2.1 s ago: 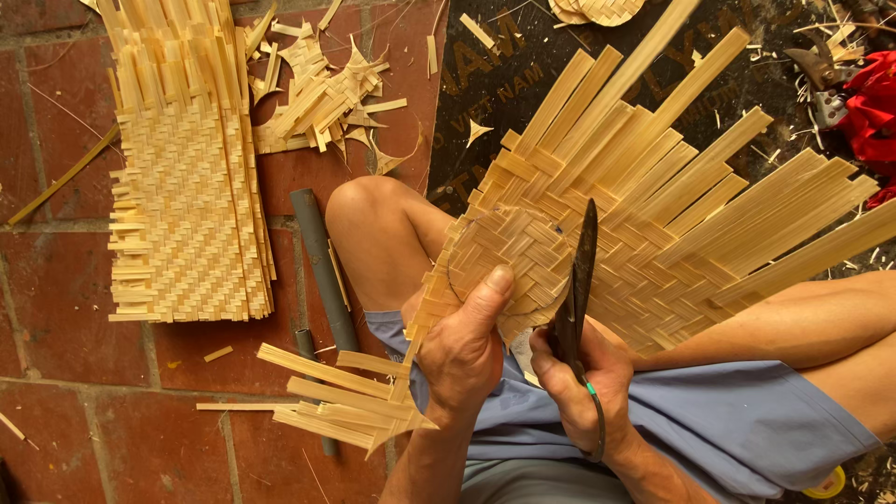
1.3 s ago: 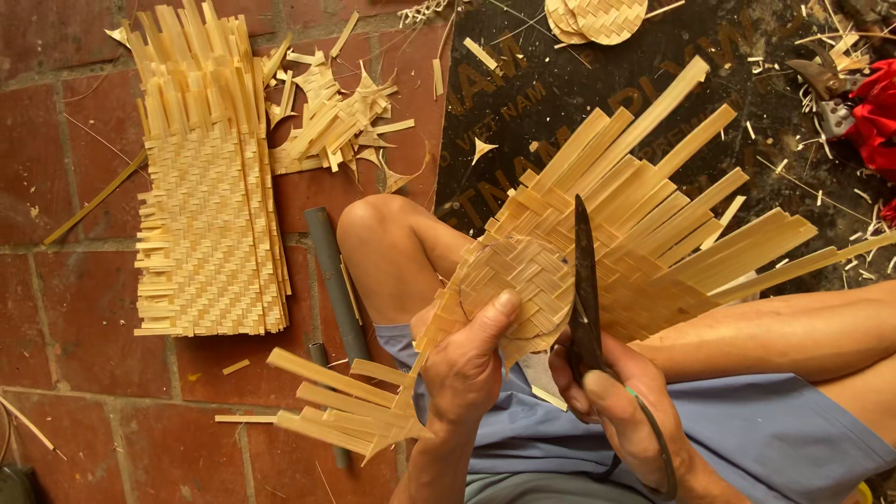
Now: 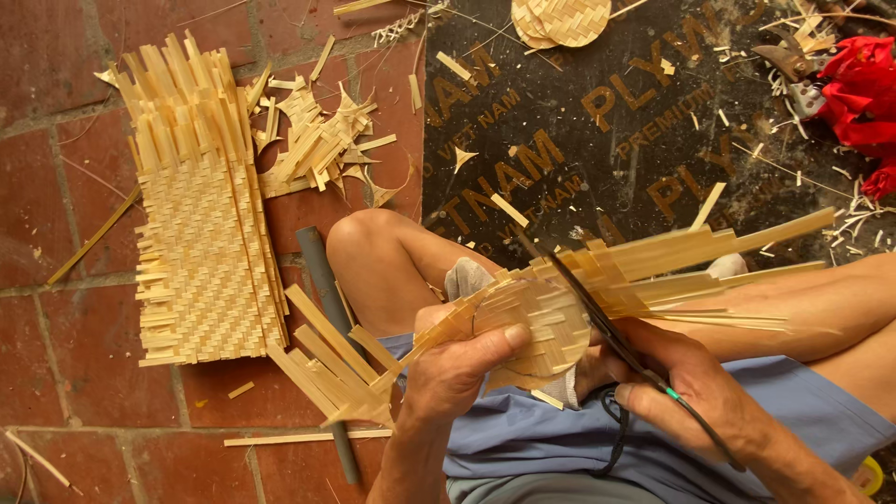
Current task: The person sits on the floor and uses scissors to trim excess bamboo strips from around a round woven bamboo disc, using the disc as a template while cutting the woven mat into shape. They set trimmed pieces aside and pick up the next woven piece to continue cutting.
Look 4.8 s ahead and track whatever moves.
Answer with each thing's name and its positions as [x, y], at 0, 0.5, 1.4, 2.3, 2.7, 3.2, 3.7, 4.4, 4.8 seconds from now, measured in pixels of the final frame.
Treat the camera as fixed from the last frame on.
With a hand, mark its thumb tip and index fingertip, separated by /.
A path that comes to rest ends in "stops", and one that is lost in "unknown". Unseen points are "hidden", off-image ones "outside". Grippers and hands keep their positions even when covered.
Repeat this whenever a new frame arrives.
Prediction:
large dark metal scissors: [616, 343] [634, 342] [645, 341] [664, 348] [670, 355] [672, 361] [664, 359] [619, 244] [721, 269]
round woven bamboo template disc: [532, 328] [547, 339] [553, 340] [561, 353] [555, 356] [556, 374] [556, 383] [556, 323] [565, 262]
fringed woven bamboo mat piece: [623, 277] [631, 293] [640, 285] [649, 296] [642, 304] [625, 295] [545, 276] [507, 224] [507, 224]
woven bamboo offcut with curved notches: [343, 371] [340, 357] [342, 356] [346, 368] [334, 352] [337, 326] [378, 279] [424, 196] [652, 70]
left hand: [520, 332]/[532, 304] [529, 342]/[545, 311] [537, 345]/[553, 320] [545, 361]/[555, 343] [542, 363]/[552, 345] [538, 376]/[547, 349] [544, 382]/[558, 340] [516, 318]/[537, 302] [568, 284]/[572, 254]
right hand: [623, 396]/[594, 347] [646, 391]/[620, 350] [659, 395]/[621, 322] [682, 395]/[640, 323] [693, 394]/[632, 325] [683, 396]/[621, 343] [685, 387]/[625, 341] [591, 310]/[583, 255] [605, 286]/[659, 241]

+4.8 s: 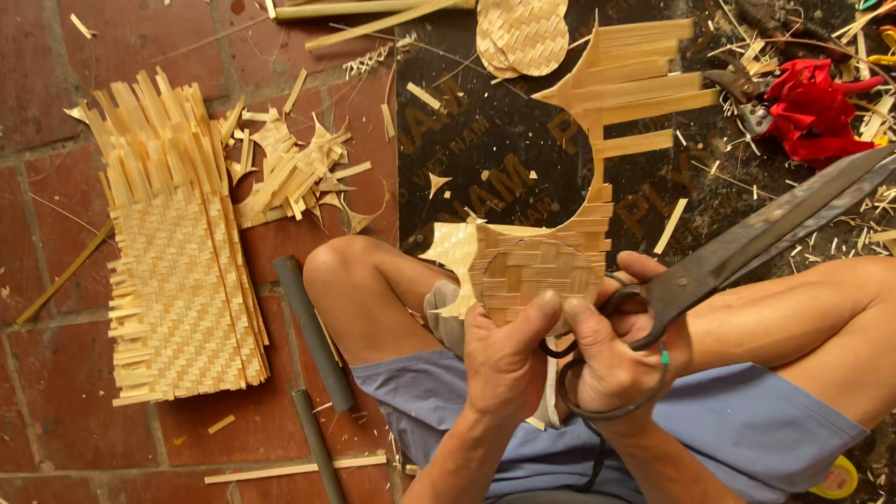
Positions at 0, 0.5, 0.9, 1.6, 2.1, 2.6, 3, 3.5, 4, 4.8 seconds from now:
large dark metal scissors: [686, 284] [575, 331] [581, 339] [594, 340] [601, 335] [612, 334] [622, 344] [631, 349] stops
round woven bamboo template disc: [539, 283] [487, 280] [516, 296] [522, 301] [527, 311] [536, 320] [536, 330] [541, 344] [543, 348] [537, 343]
woven bamboo offcut with curved notches: [609, 98] [522, 95] [577, 111] [621, 117] [665, 147] [718, 188] [759, 280] [721, 288] [642, 246] [612, 267]
left hand: [542, 304]/[546, 274] [490, 283]/[487, 258] [528, 297]/[520, 275] [532, 307]/[534, 285] [544, 316]/[550, 300] [549, 329]/[558, 305] [547, 344]/[558, 320] [549, 359]/[562, 340] [548, 368]/[561, 347] [536, 361]/[540, 338]
right hand: [578, 304]/[627, 259] [549, 353]/[556, 295] [555, 366]/[554, 334] [569, 369]/[563, 327] [582, 376]/[569, 338] [604, 379]/[583, 335] [617, 384]/[600, 356] [632, 387]/[600, 330] [634, 383]/[591, 325] [642, 381]/[601, 329]

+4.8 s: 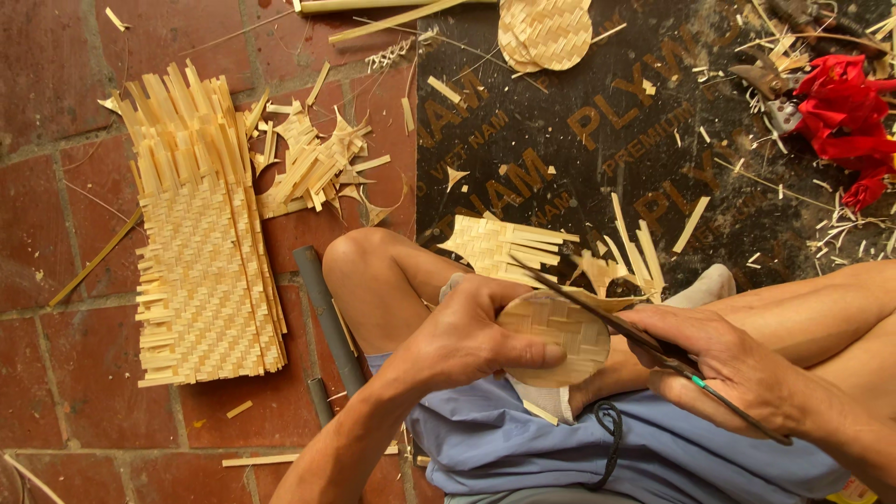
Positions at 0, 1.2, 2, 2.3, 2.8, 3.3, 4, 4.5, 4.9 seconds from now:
large dark metal scissors: [651, 346] [611, 334] [620, 347] [608, 347] [611, 362] [617, 357] [610, 281] [699, 320] [710, 313]
round woven bamboo template disc: [552, 337] [540, 320] [535, 340] [532, 358] [524, 365] [522, 370] [547, 313] [647, 358] [663, 348]
round woven bamboo disc: hidden hidden hidden hidden hidden hidden [545, 307] [533, 120] outside
woven bamboo offcut with curved notches: [630, 263] [583, 262] [576, 253] [545, 275] [547, 285] [556, 302] [587, 213] [607, 158] [607, 158]
left hand: [550, 355]/[555, 332] [546, 326]/[551, 297] [542, 350]/[549, 328] [533, 369]/[546, 341] [537, 387]/[541, 358] [523, 387]/[527, 367] [544, 330]/[543, 312] [531, 107]/[530, 94] [476, 149]/[448, 169]
right hand: [657, 380]/[616, 326] [599, 380]/[586, 315] [625, 384]/[605, 338] [626, 382]/[607, 327] [636, 404]/[597, 319] [665, 388]/[595, 314] [584, 327]/[577, 278] [677, 355]/[655, 325] [694, 341]/[666, 314]

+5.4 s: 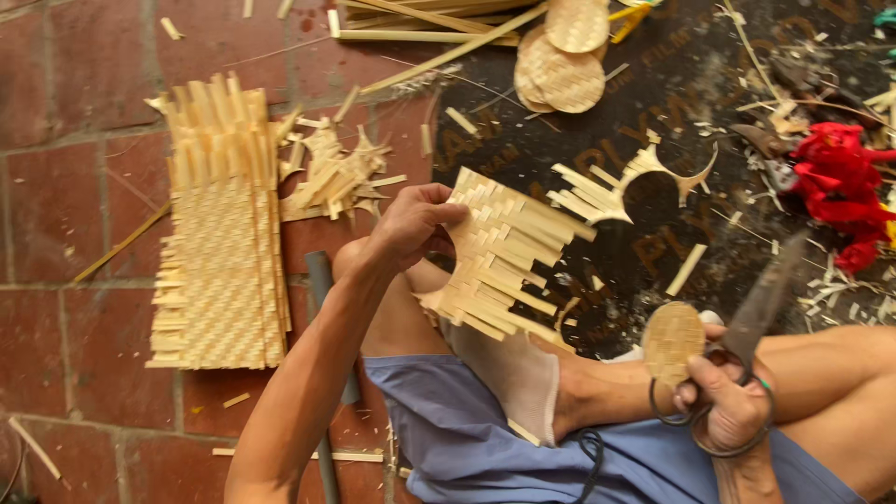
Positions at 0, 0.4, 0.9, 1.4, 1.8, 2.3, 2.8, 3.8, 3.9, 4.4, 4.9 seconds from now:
large dark metal scissors: [738, 343] [628, 279] [497, 309] [492, 331] [487, 331] [492, 335] [491, 330] [533, 315] [533, 318] [515, 320] [508, 316]
round woven bamboo template disc: [673, 344] [548, 303] [470, 340] [472, 347] [470, 351] [473, 355] [473, 358] [487, 357] [488, 357] [478, 359] [474, 360]
fringed woven bamboo mat piece: [497, 255] [499, 319] [511, 346] [511, 353] [508, 355] [509, 361] [510, 360] [514, 330] [516, 332] [505, 336] [499, 338]
left hand: [465, 204]/[469, 204] [424, 321]/[452, 303] [445, 360]/[466, 340] [445, 366]/[467, 345] [444, 372]/[466, 345] [441, 370]/[473, 360] [446, 383]/[474, 365] [487, 360]/[499, 335] [486, 361]/[499, 337] [469, 359]/[487, 333] [456, 371]/[484, 355]
right hand: [695, 360]/[700, 329] [589, 322]/[590, 278] [493, 340]/[488, 309] [489, 355]/[487, 321] [486, 358]/[484, 312] [481, 364]/[482, 318] [487, 366]/[485, 315] [505, 343]/[524, 299] [507, 346]/[523, 303] [495, 344]/[509, 302] [490, 350]/[502, 302]

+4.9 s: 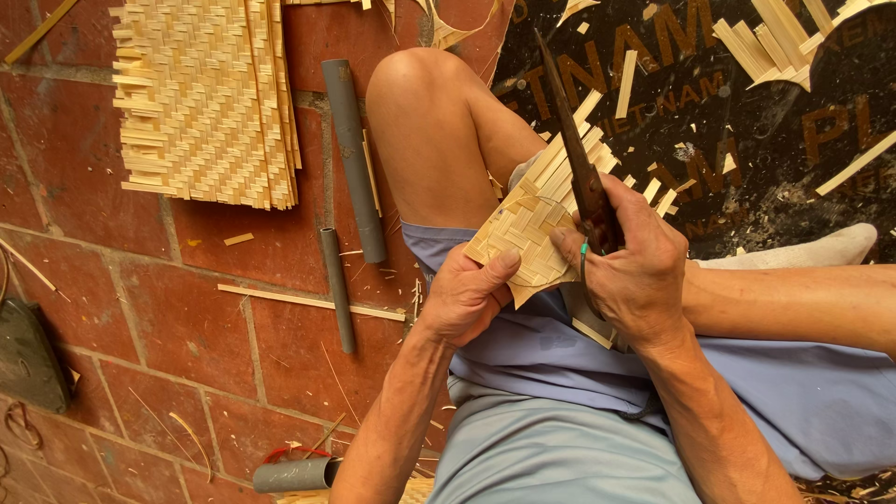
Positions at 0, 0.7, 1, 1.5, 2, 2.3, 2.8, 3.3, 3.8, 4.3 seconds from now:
large dark metal scissors: [591, 196] [589, 198] [583, 199] [774, 322] [599, 263] [605, 271] [597, 252] [580, 250] [562, 255] [587, 275]
round woven bamboo template disc: [532, 241] [533, 241] [529, 240] [484, 192] [545, 194] [552, 189] [541, 190] [500, 184] [481, 199] [507, 222]
fringed woven bamboo mat piece: [557, 217] [558, 217] [554, 215] [558, 145] [638, 119] [641, 119] [619, 132] [562, 131] [549, 150] [578, 171]
left hand: [508, 250]/[538, 235] [521, 252]/[543, 239] [523, 242]/[541, 233] [476, 198]/[468, 153] [533, 203]/[533, 162] [536, 204]/[536, 165] [528, 198]/[537, 169] [489, 190]/[495, 163] [470, 204]/[481, 175] [499, 227]/[517, 217]
right hand: [556, 233]/[589, 177] [554, 234]/[591, 179] [551, 233]/[586, 178] [693, 312]/[713, 281] [580, 308]/[595, 207] [597, 323]/[597, 208] [575, 297]/[571, 236] [543, 280]/[545, 254] [535, 292]/[537, 266] [564, 316]/[561, 296]

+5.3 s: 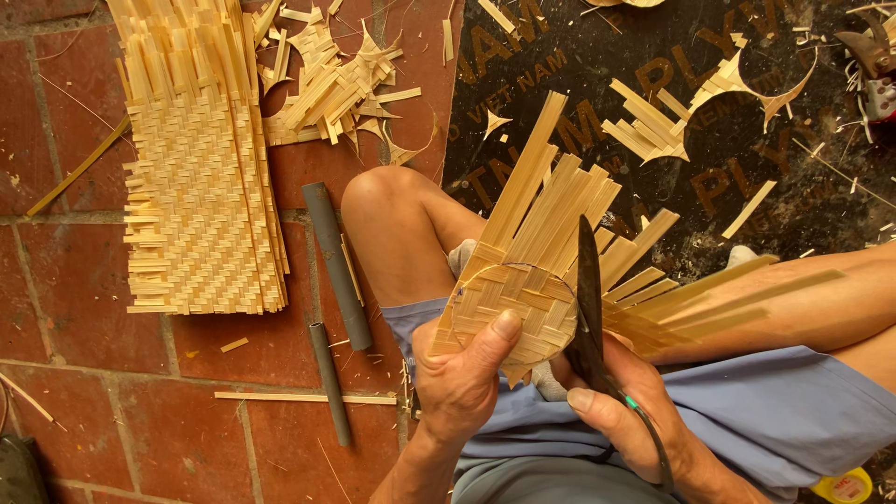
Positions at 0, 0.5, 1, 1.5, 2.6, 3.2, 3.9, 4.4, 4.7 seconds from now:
large dark metal scissors: [591, 350] [597, 349] [611, 356] [621, 371] [636, 365] [638, 366] [622, 349] [676, 293] [601, 261]
round woven bamboo template disc: [514, 314] [515, 323] [526, 336] [536, 358] [537, 375] [536, 382] [527, 390] [477, 302] [517, 311]
fringed woven bamboo mat piece: [560, 259] [557, 263] [570, 280] [576, 310] [569, 337] [548, 347] [541, 353] [474, 281] [511, 291]
left hand: [505, 320]/[523, 301] [507, 329]/[527, 309] [519, 345]/[541, 340] [527, 361]/[540, 367] [531, 380]/[537, 381] [533, 388]/[536, 383] [525, 393]/[538, 376] [478, 303]/[490, 304] [512, 312]/[503, 307]
right hand: [582, 395]/[563, 351] [599, 407]/[568, 346] [611, 409]/[575, 332] [617, 416]/[587, 349] [648, 410]/[605, 352] [651, 411]/[612, 351] [653, 387]/[617, 342] [626, 330]/[629, 277] [559, 306]/[567, 258]

